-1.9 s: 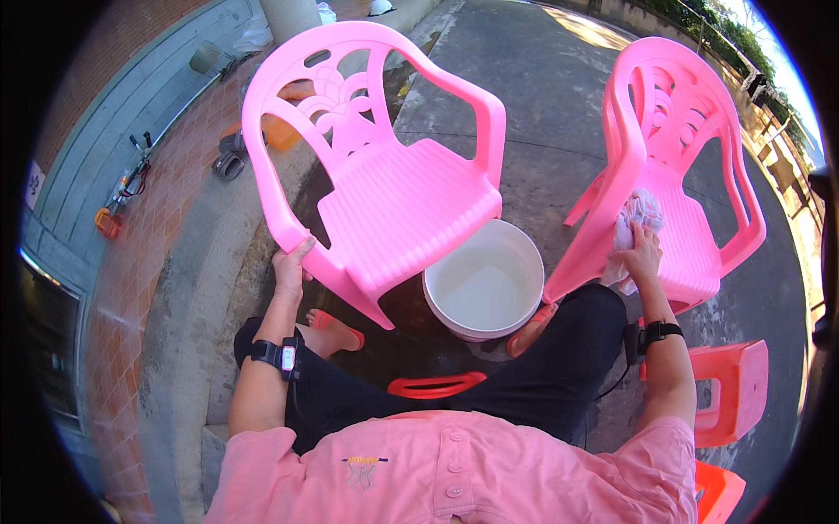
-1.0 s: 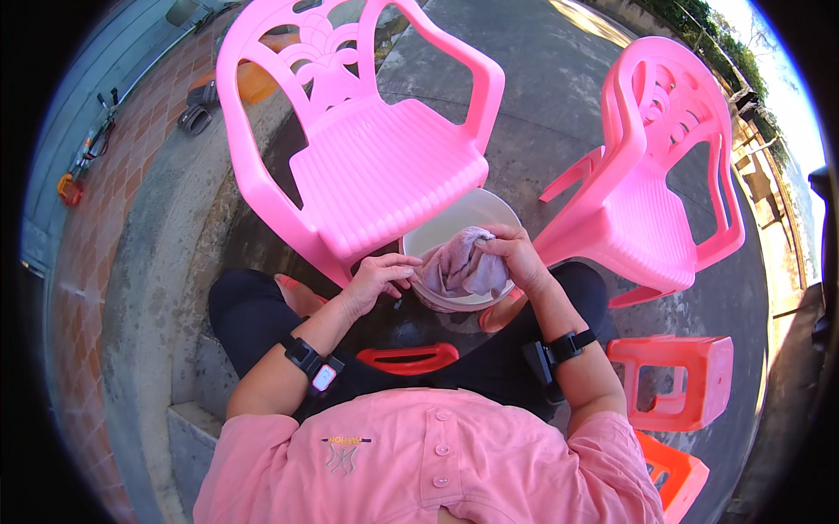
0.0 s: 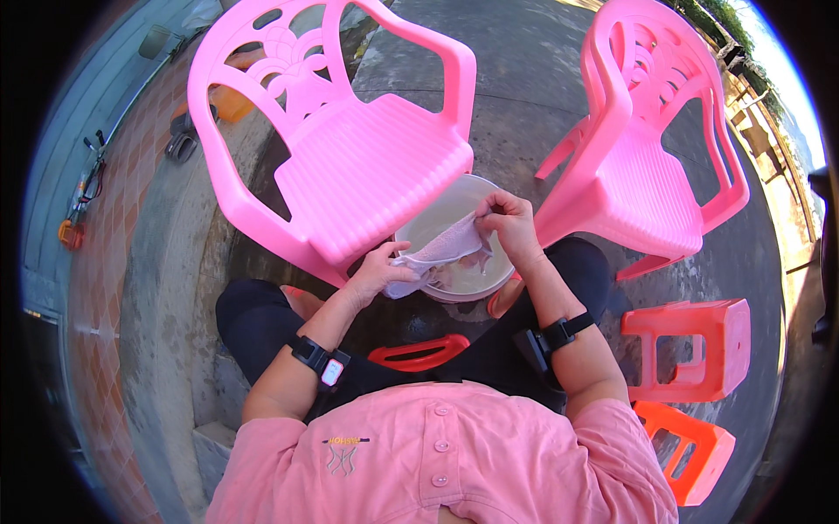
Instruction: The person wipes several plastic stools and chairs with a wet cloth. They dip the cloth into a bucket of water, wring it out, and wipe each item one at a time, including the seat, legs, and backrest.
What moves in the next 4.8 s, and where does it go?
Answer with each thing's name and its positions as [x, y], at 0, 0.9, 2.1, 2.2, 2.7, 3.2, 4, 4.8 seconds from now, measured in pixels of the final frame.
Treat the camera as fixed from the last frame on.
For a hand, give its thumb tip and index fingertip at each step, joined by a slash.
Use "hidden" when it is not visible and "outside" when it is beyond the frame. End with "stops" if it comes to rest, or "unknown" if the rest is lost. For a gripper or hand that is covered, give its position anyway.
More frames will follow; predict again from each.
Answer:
pale lilac cloth: [443, 252] [430, 226] [456, 240] [456, 256] [420, 109] [358, 114] [372, 186] [349, 135]
left hand: [410, 272]/[410, 255] [388, 187]/[424, 187] [423, 250]/[419, 248] [424, 252]/[422, 254] [280, 51]/[293, 51] [245, 105]/[257, 110] [237, 182]/[239, 177] [238, 186]/[244, 178]
right hand: [480, 225]/[476, 216] [475, 211]/[463, 210] [492, 241]/[489, 237] [495, 247]/[492, 246] outside/[523, 5] [464, 44]/[467, 43] [342, 190]/[359, 165] [315, 153]/[327, 128]

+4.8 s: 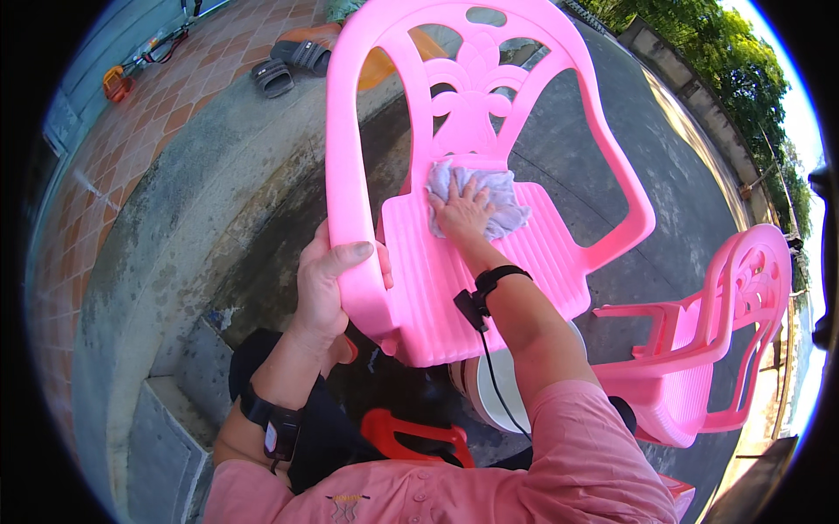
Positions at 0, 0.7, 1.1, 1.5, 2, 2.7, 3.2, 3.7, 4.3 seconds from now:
pink plastic armchair: [465, 210] [463, 211] [472, 216] [482, 205] [483, 183] [455, 192] [448, 188] [461, 181] [465, 194]
pale lilac cloth: [475, 199] [538, 252] [444, 283] [397, 283] [356, 221] [336, 132] [382, 38] [399, 11] [511, 29]
left hand: [365, 243]/[368, 222] [361, 229]/[366, 216] [335, 209]/[372, 218] [342, 222]/[372, 218] [349, 231]/[369, 219] [386, 271]/[390, 233] [380, 278]/[386, 236] [376, 280]/[387, 240] [363, 291]/[377, 246]
right hand: [430, 196]/[454, 174] [509, 250]/[527, 228] [408, 289]/[412, 263] [397, 304]/[389, 267] [339, 188]/[338, 184] [338, 138]/[323, 116] [388, 21]/outside [401, 13]/outside [516, 7]/outside

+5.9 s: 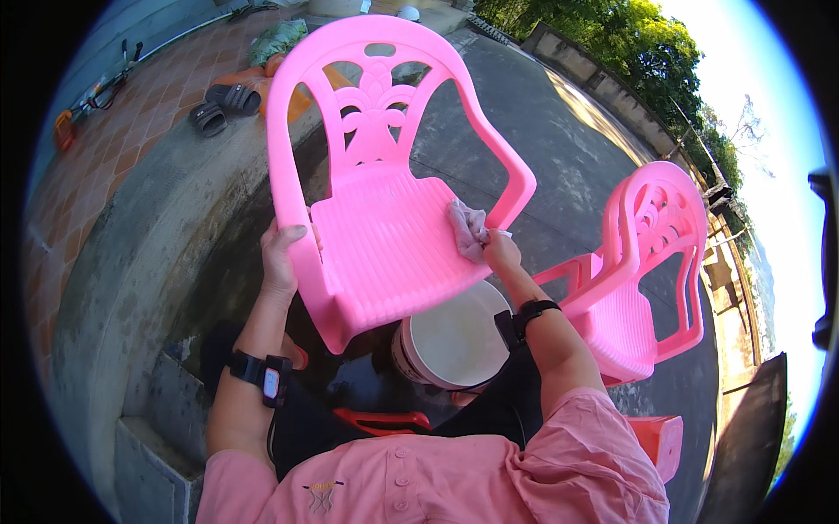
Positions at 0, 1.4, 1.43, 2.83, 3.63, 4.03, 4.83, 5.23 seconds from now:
pink plastic armchair: [380, 203] [372, 200] [372, 201] [370, 207] [380, 217] [405, 197] [407, 180] [388, 229]
pale lilac cloth: [468, 229] [377, 279] [377, 280] [449, 256] [446, 337] [446, 361] [328, 180] [332, 181]
left hand: [299, 225]/[308, 211] [301, 227]/[310, 209] [301, 227]/[311, 208] [295, 216]/[309, 207] [311, 235]/[308, 227] [364, 237]/[362, 229] [342, 219]/[368, 219] [332, 212]/[372, 213]
right hand: [482, 243]/[483, 241] [354, 328]/[344, 291] [358, 333]/[347, 297] [415, 265]/[426, 248] [440, 339]/[443, 333] [430, 377]/[428, 367] [337, 175]/[335, 167] [354, 171]/[356, 162]

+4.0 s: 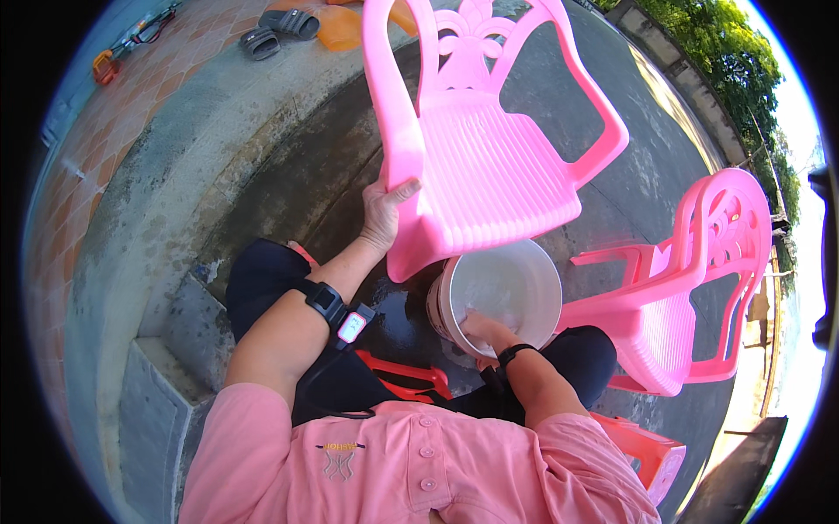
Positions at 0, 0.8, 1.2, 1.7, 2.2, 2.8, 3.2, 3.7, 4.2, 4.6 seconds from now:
pink plastic armchair: [469, 138] [475, 118] [444, 170] [459, 135] [459, 134] [465, 139] [475, 135] [456, 122] [383, 107] [347, 102]
pale lilac cloth: [480, 322] [381, 107] [386, 108] [416, 218] [514, 183] [529, 203] [637, 180] [599, 151] [490, 64] [451, 149]
left hand: [415, 175]/[414, 166] [392, 151]/[423, 156] [380, 141]/[428, 149] [376, 147]/[410, 163] [427, 179]/[420, 178] [355, 153]/[348, 158] [356, 153]/[347, 143] [314, 141]/[306, 136] [276, 135]/[246, 117] outside
right hand: [460, 336]/[460, 325] [393, 102]/[391, 93] [413, 100]/[417, 89] [428, 229]/[435, 211] [516, 191]/[525, 190] [553, 211]/[558, 207] [646, 177]/[642, 166] [615, 130]/[603, 128] [486, 58]/[498, 68] [442, 148]/[456, 143]

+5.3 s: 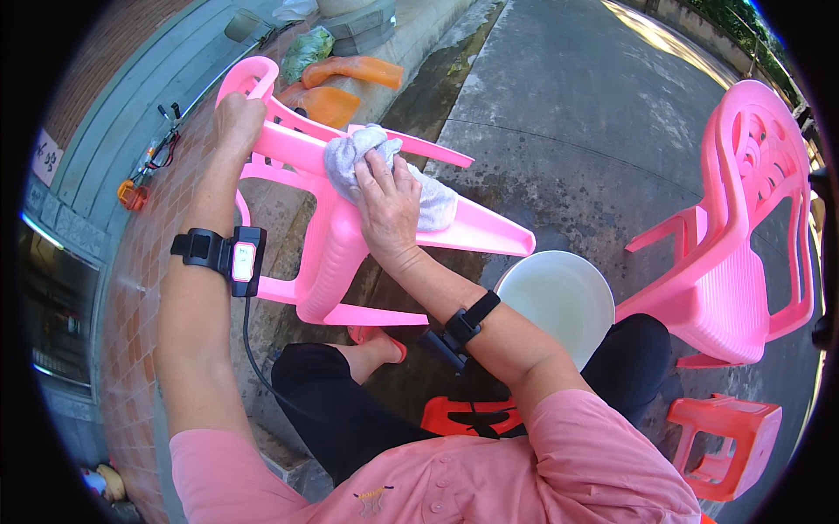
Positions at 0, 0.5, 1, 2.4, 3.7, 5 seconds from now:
pink plastic armchair: [328, 203] [339, 206] [336, 191] [336, 197] [337, 194] [308, 202]
pale lilac cloth: [380, 173] [507, 220] [508, 224] [566, 238] [521, 247] [119, 279]
left hand: [252, 106]/[249, 94] [256, 106]/[253, 100] [257, 106]/[246, 98] [243, 106]/[239, 99] [261, 105]/[253, 98] [273, 95]/[263, 96]
right hand: [356, 198]/[358, 163] [447, 235]/[459, 215] [376, 221]/[378, 211] [495, 247]/[497, 238] [423, 231]/[423, 215] [343, 173]/[368, 132]

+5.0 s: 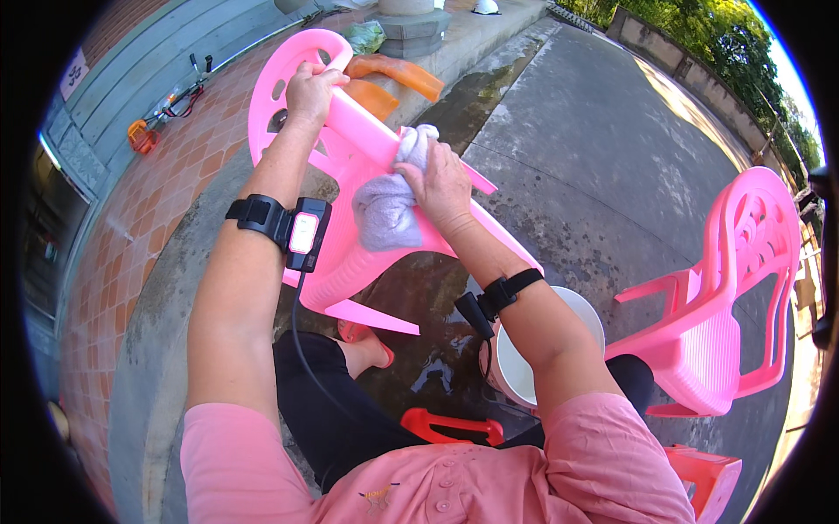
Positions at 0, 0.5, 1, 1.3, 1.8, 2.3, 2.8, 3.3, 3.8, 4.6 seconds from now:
pink plastic armchair: [347, 190] [380, 195] [368, 205] [370, 222] [373, 230] [389, 171] [443, 205] [507, 245] [485, 218] [482, 221]
pale lilac cloth: [393, 196] [534, 278] [546, 318] [556, 363] [637, 401] [637, 401] [637, 401] [604, 388] [564, 391] [651, 434]
left hand: [344, 75]/[330, 72] [332, 77]/[321, 70] [316, 97]/[301, 83] [314, 114]/[294, 93] [300, 122]/[277, 95] [354, 172]/[336, 87] [395, 276]/[406, 212] [464, 302]/[473, 262] [426, 249]/[437, 216] [517, 320]/[511, 322]
right hand: [396, 171]/[428, 139] [516, 259]/[527, 249] [531, 304]/[531, 303] [539, 317]/[537, 307] [476, 253]/[482, 234] [456, 279]/[465, 273] [430, 351]/[430, 343] [533, 335]/[540, 327] [507, 382]/[510, 378] [553, 333]/[551, 334]

